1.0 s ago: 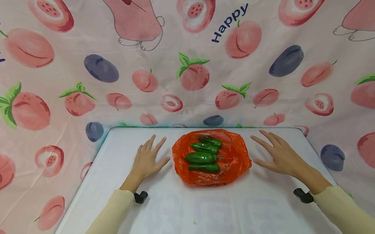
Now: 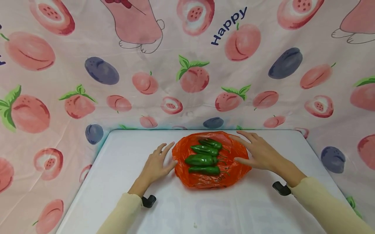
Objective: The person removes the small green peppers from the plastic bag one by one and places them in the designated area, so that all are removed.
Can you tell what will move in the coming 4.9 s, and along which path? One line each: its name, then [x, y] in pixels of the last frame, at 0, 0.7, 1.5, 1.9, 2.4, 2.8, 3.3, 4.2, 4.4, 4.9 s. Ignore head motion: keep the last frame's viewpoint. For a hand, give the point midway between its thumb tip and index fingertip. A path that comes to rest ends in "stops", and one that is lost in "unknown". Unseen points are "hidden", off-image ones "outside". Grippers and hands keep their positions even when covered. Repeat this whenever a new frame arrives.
plump green pepper: [201, 160] [201, 160] [201, 160] [201, 160] [199, 159] [199, 159] [199, 159] [200, 156] [200, 154] [205, 148]
right hand: [234, 148] [214, 150] [199, 153] [197, 157] [196, 160] [197, 161] [197, 161] [199, 157] [200, 155] [205, 148]

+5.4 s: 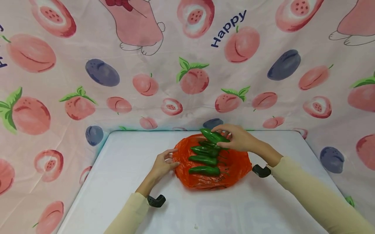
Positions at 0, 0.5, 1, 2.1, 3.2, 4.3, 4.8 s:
plump green pepper: [215, 137] [234, 132] [247, 133] [256, 140] [255, 147] stops
right hand: [215, 139] [234, 134] [246, 132] [253, 137] [251, 145] stops

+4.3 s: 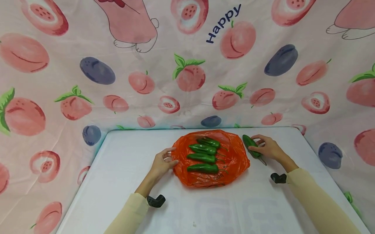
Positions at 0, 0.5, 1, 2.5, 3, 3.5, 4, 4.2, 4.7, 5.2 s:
right hand: [250, 143] [250, 144] [251, 143] [251, 138] [245, 136] [233, 135] [216, 142] [210, 146] [201, 156] [200, 165]

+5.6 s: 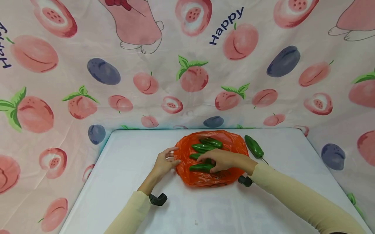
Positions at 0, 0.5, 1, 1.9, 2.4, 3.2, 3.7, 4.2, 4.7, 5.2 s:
long green pepper: [204, 168] [204, 167] [205, 167] [203, 157] [203, 151] [206, 144] [215, 140] [230, 136] [241, 134] [251, 135]
right hand: [204, 168] [204, 169] [204, 168] [204, 157] [204, 152] [207, 146] [216, 139] [230, 134] [241, 133] [252, 134]

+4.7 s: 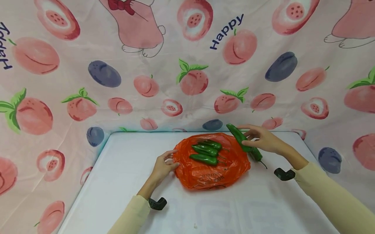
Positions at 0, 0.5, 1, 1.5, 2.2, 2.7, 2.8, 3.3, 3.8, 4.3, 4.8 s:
long green pepper: [240, 137] [247, 137] [255, 137] [262, 140] [263, 144] [262, 146] [262, 146] [262, 146] [260, 148] [261, 153] [261, 153]
right hand: [240, 136] [250, 136] [259, 136] [264, 139] [264, 143] [263, 145] stops

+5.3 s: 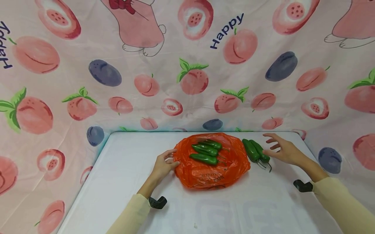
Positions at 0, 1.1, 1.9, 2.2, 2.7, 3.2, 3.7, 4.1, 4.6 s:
right hand: [263, 143] [250, 137] [232, 136] [226, 138] [216, 139] [208, 145] [205, 151] [204, 155] [203, 159]

